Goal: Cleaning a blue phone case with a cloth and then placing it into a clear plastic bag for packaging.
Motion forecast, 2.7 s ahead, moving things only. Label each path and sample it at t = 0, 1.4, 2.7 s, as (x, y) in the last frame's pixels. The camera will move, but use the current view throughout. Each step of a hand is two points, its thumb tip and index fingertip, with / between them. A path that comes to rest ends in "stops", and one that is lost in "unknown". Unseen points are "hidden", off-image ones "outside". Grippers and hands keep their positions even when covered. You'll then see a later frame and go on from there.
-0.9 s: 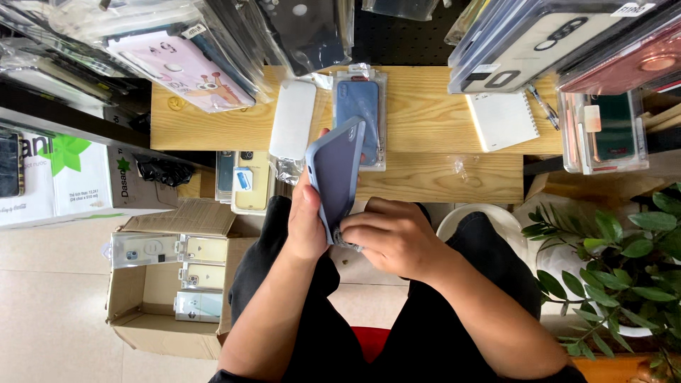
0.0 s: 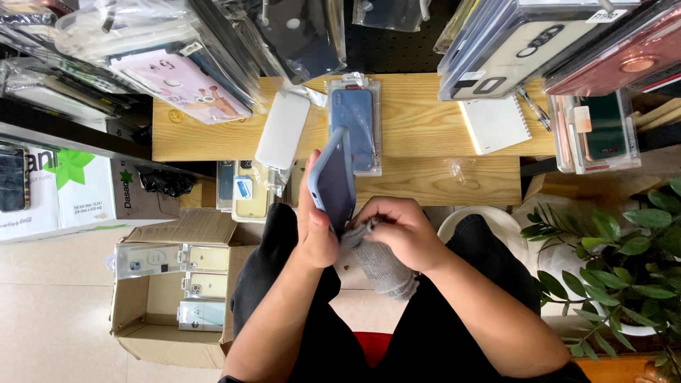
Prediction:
blue phone case: (333, 181) (326, 182) (377, 229)
gray cloth: (380, 259) (357, 220) (386, 190)
left hand: (309, 213)/(308, 156) (309, 210)/(304, 149) (359, 196)/(382, 159)
right hand: (366, 230)/(355, 228) (361, 210)/(352, 201) (387, 184)/(377, 176)

